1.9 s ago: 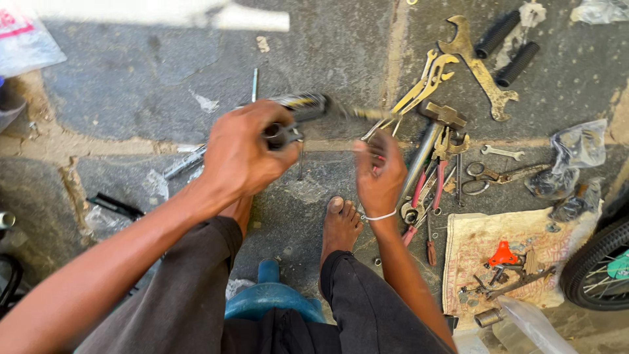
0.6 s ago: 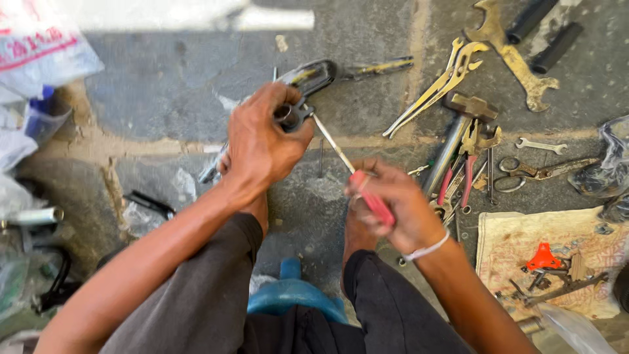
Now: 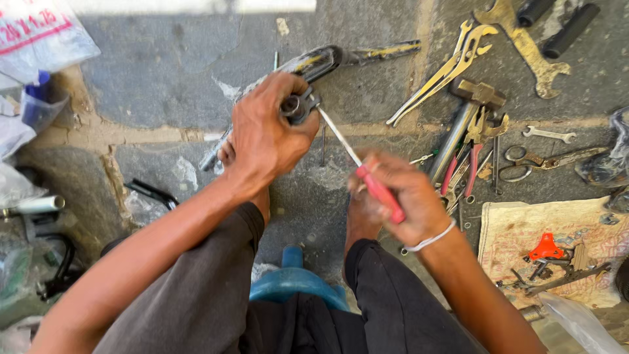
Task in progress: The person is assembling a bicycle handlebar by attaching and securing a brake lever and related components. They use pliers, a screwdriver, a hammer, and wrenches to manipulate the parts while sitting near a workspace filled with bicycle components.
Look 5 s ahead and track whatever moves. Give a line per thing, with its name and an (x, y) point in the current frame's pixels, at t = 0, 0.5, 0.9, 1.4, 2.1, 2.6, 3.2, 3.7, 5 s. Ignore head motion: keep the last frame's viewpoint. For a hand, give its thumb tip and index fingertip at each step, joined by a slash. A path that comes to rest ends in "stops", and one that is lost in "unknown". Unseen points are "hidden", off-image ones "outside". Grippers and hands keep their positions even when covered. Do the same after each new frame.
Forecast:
black bicycle handlebar with stem: (314, 63) (317, 61) (321, 65) (323, 63) (332, 65) (334, 65) (337, 61) (337, 66) (330, 72)
red-handled screwdriver: (360, 165) (362, 165) (367, 162) (364, 165) (370, 163) (366, 166) (365, 154) (365, 150) (364, 164)
left hand: (310, 112)/(301, 95) (314, 113)/(301, 94) (316, 112)/(306, 95) (321, 111)/(311, 95) (329, 114)/(312, 91) (329, 111)/(314, 88) (325, 105)/(315, 85) (326, 108)/(314, 92) (321, 112)/(309, 93)
right hand: (373, 164)/(360, 161) (365, 182)/(368, 158) (365, 175)/(370, 157) (371, 169)/(357, 165) (364, 176)/(368, 156) (361, 176)/(369, 152) (369, 169)/(375, 155) (364, 174)/(364, 162) (360, 182)/(364, 164)

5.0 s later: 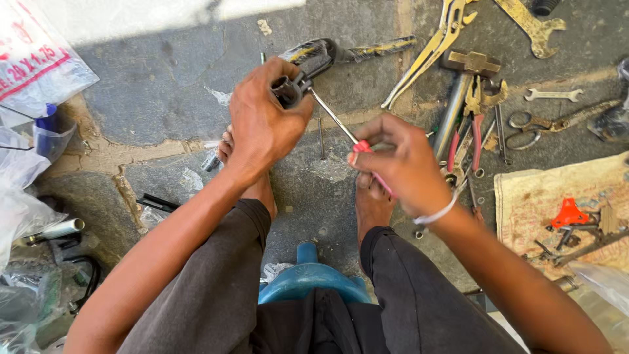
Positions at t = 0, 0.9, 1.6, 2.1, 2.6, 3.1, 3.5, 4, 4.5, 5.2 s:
red-handled screwdriver: (356, 143) (357, 134) (353, 137) (345, 130) (355, 134) (352, 143) (356, 149) (341, 159) (365, 148) (345, 158)
left hand: (309, 98)/(295, 80) (308, 92)/(296, 71) (310, 90)/(299, 66) (311, 95)/(302, 69) (308, 90)/(298, 68) (302, 94)/(292, 77) (303, 93)/(290, 72) (313, 97)/(338, 105) (314, 164)/(310, 156) (287, 174)/(288, 166)
right hand: (354, 160)/(357, 143) (355, 149)/(351, 131) (356, 151)/(355, 124) (352, 156)/(354, 126) (358, 149)/(363, 135) (349, 158)/(348, 140) (355, 164)/(354, 146) (342, 160)/(324, 154) (372, 172)/(372, 138) (349, 169)/(357, 144)

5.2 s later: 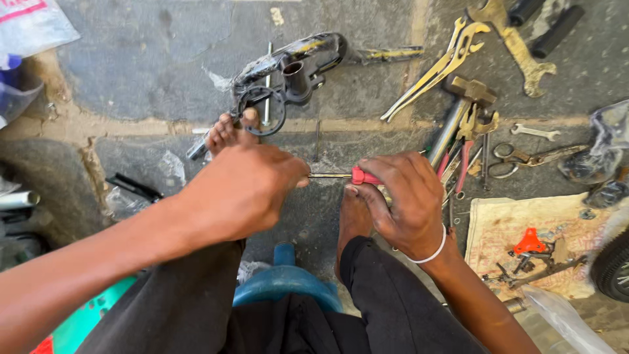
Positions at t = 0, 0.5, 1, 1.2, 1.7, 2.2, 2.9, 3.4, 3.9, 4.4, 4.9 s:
black bicycle handlebar with stem: (311, 53) (311, 53) (314, 41) (311, 40) (310, 36) (307, 36) (316, 51) (319, 42) (317, 51) (314, 48) (316, 43)
red-handled screwdriver: (351, 176) (378, 160) (378, 150) (371, 145) (359, 139) (353, 126) (362, 141) (351, 138) (356, 150) (360, 140) (360, 139)
left hand: (288, 187)/(290, 179) (274, 110)/(258, 63) (309, 89)/(296, 70) (303, 88)/(289, 65) (302, 83)/(292, 61) (300, 76)/(289, 50) (307, 83)/(299, 54) (303, 82)/(296, 55) (304, 90)/(298, 68) (302, 84)/(296, 63) (303, 85)/(298, 64)
right hand: (352, 187)/(365, 163) (377, 173)/(377, 154) (370, 163)/(380, 145) (363, 160)/(377, 138) (349, 154)/(362, 132) (353, 147)/(362, 119) (362, 144)/(351, 133) (338, 156)/(347, 142) (346, 165)/(352, 145) (360, 157)/(366, 138) (353, 149)/(355, 129)

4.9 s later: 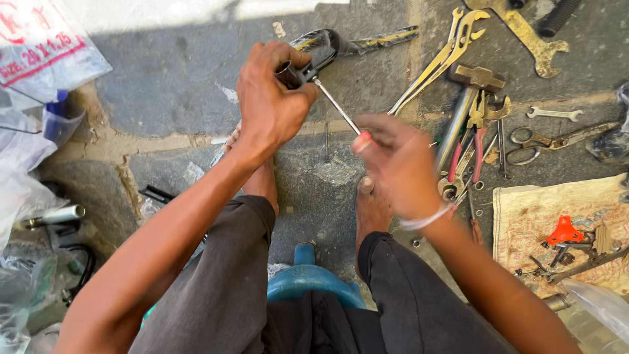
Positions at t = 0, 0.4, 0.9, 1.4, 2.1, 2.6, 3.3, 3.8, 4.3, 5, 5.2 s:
black bicycle handlebar with stem: (316, 49) (320, 49) (322, 54) (311, 59) (281, 54) (196, 105) (128, 70) outside outside outside hidden
red-handled screwdriver: (359, 133) (368, 131) (365, 141) (405, 165) (413, 168) stops
hammer with metal pipe handle: (461, 110) (461, 110) (461, 110) (461, 110) (461, 110) (461, 110) (510, 117) outside hidden (258, 338) (282, 302)
left hand: (306, 88)/(301, 70) (310, 86)/(303, 63) (310, 97)/(306, 67) (252, 89)/(264, 71) (286, 75)/(270, 96) (196, 63)/(194, 79) (261, 132)/(260, 137) (249, 132)/(252, 134) (74, 208)/(115, 182) unknown
right hand: (355, 144)/(357, 125) (381, 123)/(366, 121) (376, 149)/(363, 138) (406, 177)/(411, 169) (375, 180)/(378, 170) (345, 177)/(346, 168) (439, 159)/(481, 132) outside unknown

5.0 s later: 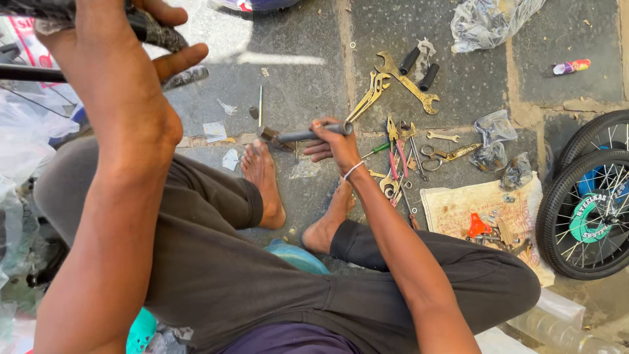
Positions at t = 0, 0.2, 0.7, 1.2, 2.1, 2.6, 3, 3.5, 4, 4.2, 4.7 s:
black bicycle handlebar with stem: (152, 31) (135, 38) (143, 53) (160, 74) (185, 102) (217, 126) (219, 118) (227, 122) (248, 97) (256, 81) (281, 72)
hammer with metal pipe handle: (300, 135) (312, 128) (312, 133) (307, 137) (311, 140) (320, 136) (318, 141) stops
large open-ended wrenches: (397, 160) (397, 160) (397, 160) (397, 160) (397, 160) (397, 160) (401, 148) (423, 134) (415, 162) (413, 172) (388, 184)
left hand: outside (74, 3)/outside (69, 33)/(83, 2) unknown
right hand: (314, 122)/(310, 126) (319, 119)/(318, 121) (310, 125)/(315, 127) (305, 129)/(312, 129) (300, 145)/(313, 144) (342, 140)/(344, 126) (402, 139)/(408, 154) (418, 128)/(422, 134) (425, 154)/(411, 148) (414, 179)/(395, 171) (379, 195)/(366, 190)

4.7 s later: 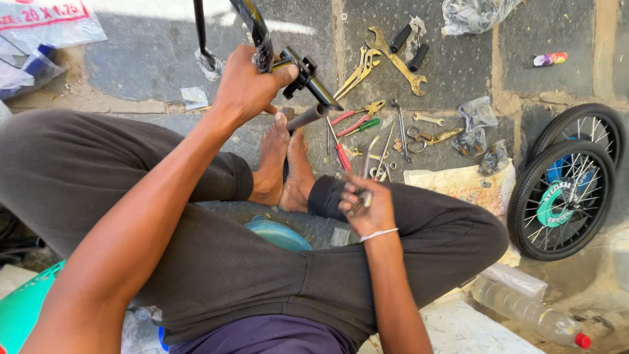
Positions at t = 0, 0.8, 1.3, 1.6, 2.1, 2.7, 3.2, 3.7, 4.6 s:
black bicycle handlebar with stem: (261, 44) (260, 46) (276, 44) (280, 42) (276, 46) (282, 49) (279, 38) (274, 45) (274, 42)
large open-ended wrenches: (369, 169) (372, 140) (345, 143) (405, 150) (377, 140) (348, 140) (342, 133) (338, 148) (351, 145)
right hand: (359, 179)/(346, 175) (359, 181)/(367, 168) (346, 173)/(360, 144) (375, 178)/(397, 150) (366, 181)/(374, 167) (355, 174)/(363, 140) (354, 169)/(358, 136) (343, 175)/(350, 144) (348, 174)/(363, 142)

